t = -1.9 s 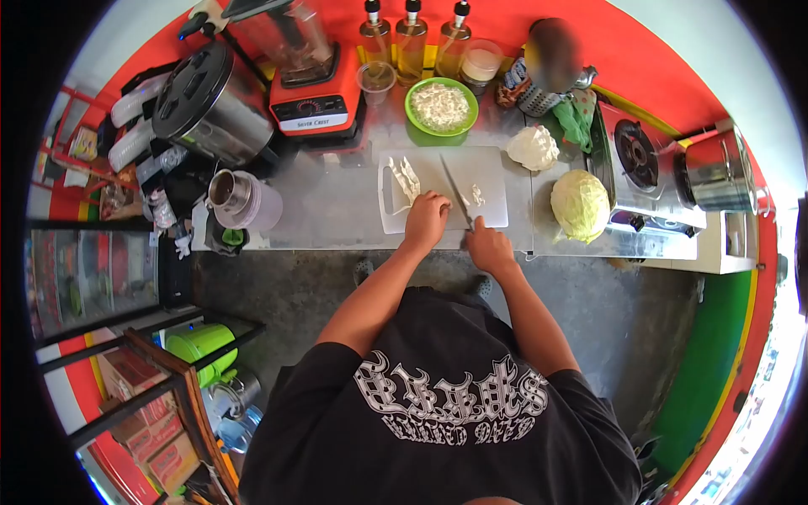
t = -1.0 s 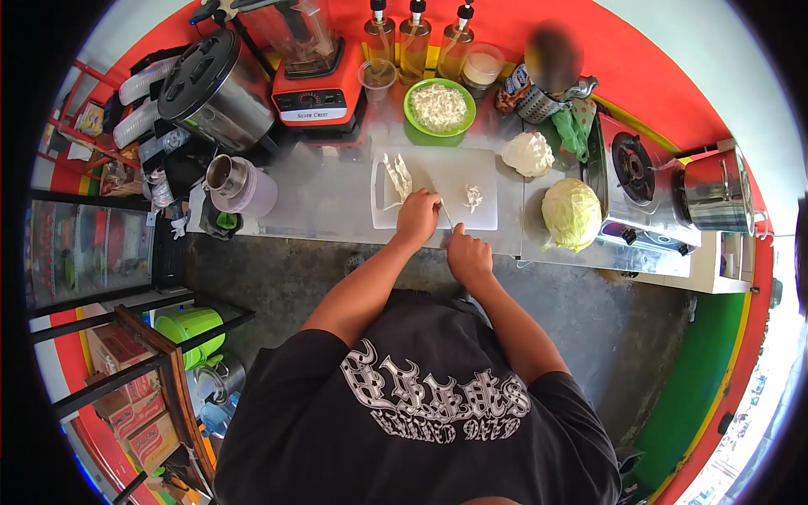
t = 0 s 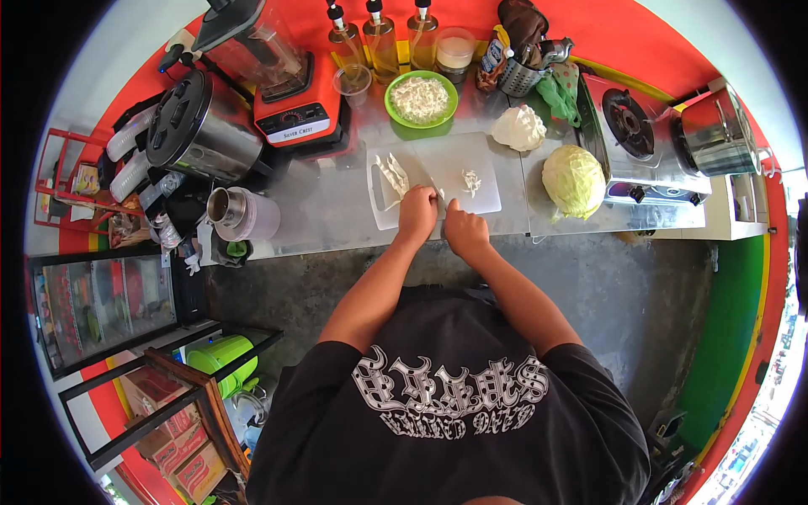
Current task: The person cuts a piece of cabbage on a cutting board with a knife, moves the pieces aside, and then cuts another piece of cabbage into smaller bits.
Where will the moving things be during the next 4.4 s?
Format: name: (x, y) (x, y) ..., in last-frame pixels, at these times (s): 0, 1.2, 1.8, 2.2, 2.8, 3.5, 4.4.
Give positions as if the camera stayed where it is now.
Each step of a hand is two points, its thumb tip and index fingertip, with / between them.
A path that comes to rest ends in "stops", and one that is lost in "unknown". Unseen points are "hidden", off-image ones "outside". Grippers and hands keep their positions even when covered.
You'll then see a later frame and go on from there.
kitchen knife: (438, 194) (436, 193) (433, 194) (432, 196) (432, 195) (455, 178) (449, 196)
right hand: (453, 217)/(457, 212) (449, 213)/(452, 207) (450, 221)/(454, 212) (449, 222)/(452, 213) (447, 222)/(451, 214) (465, 209)/(476, 205) (458, 216)/(464, 208)

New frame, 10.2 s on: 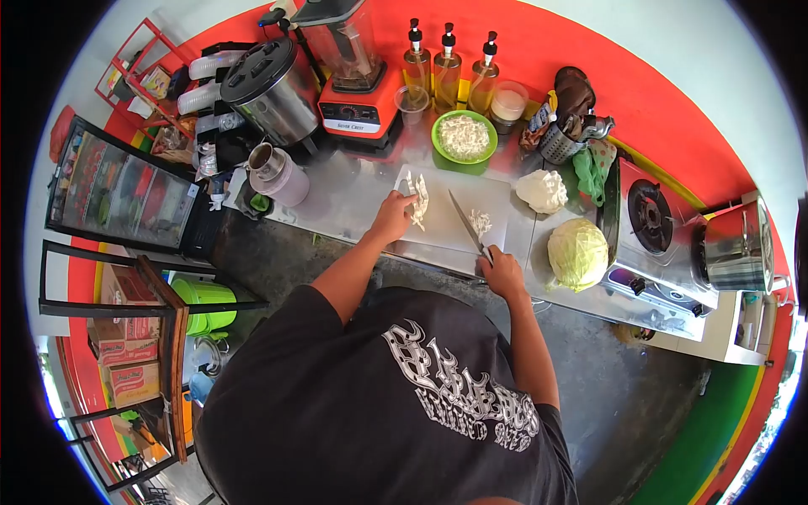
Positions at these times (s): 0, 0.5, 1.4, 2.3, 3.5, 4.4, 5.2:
kitchen knife: (470, 226) (486, 221) (480, 230) (469, 234) (463, 235) (461, 227) (459, 222)
pale cabbage strip: (413, 194) (412, 217) (444, 217) (458, 231) stops
left hand: (407, 209)/(416, 195) (403, 216)/(401, 210) (437, 218)/(436, 215) (454, 231)/(457, 228) (452, 228)/(457, 229) stops
right hand: (481, 256)/(490, 252) (496, 251)/(503, 247) (488, 259)/(496, 255) (474, 263)/(485, 260) (467, 261)/(474, 255) (464, 253)/(471, 244) (460, 249)/(466, 245)

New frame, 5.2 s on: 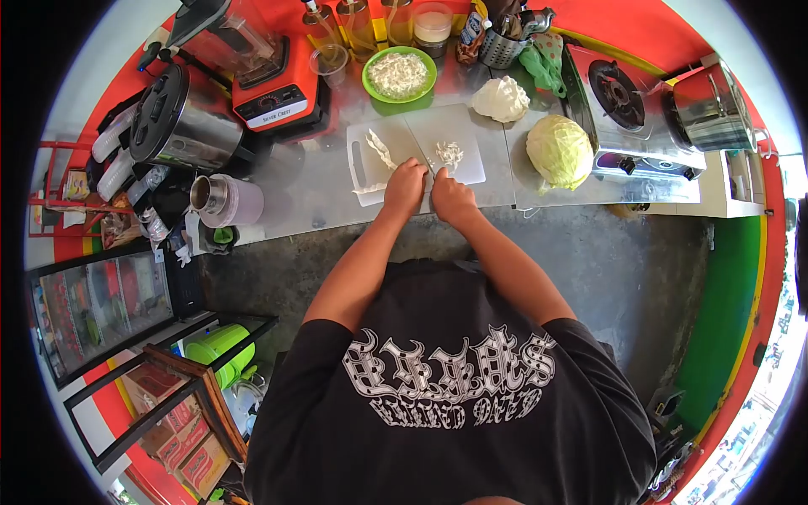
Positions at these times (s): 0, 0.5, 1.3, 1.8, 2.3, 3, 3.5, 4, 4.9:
pale cabbage strip: (427, 170) (425, 172) (421, 174) (421, 173) (419, 173) (416, 173) (417, 173) (414, 177) (410, 175)

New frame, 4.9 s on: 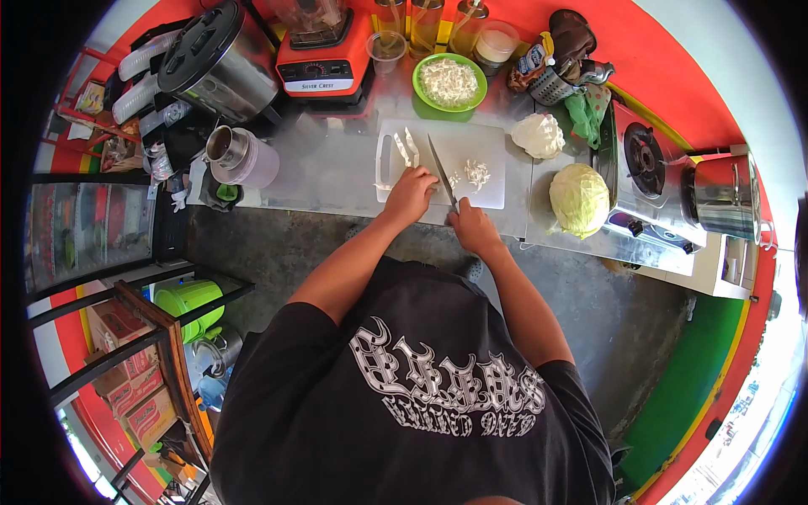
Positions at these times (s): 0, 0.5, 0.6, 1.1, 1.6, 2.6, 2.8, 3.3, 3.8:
left hand: (432, 188)/(436, 178) (435, 185)/(434, 181) (434, 186)/(434, 183) (431, 183)/(432, 179) (431, 183)/(430, 181) (429, 184)/(426, 181) stops
right hand: (452, 213)/(464, 208) (447, 208)/(457, 205) (448, 209)/(456, 205) (445, 208)/(452, 204) (443, 206)/(448, 197) (441, 206)/(446, 200) (440, 201)/(446, 197) stops

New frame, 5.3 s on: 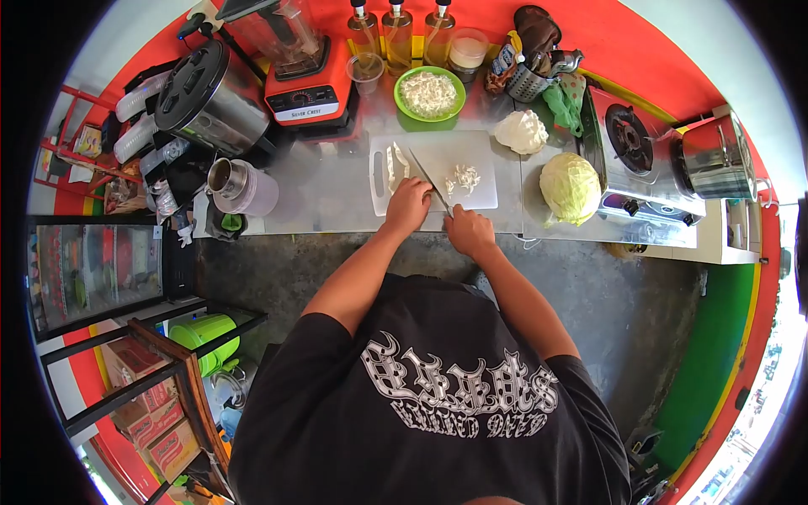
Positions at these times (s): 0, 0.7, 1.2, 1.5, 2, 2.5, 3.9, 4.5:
kitchen knife: (432, 186) (429, 181) (427, 180) (424, 174) (426, 189) (423, 185) (448, 177) (434, 185)
right hand: (446, 217)/(458, 216) (446, 210)/(451, 206) (444, 213)/(448, 206) (443, 213)/(447, 200) (439, 218)/(443, 212) (435, 217)/(441, 211) (457, 205)/(464, 201) (447, 212)/(450, 209)

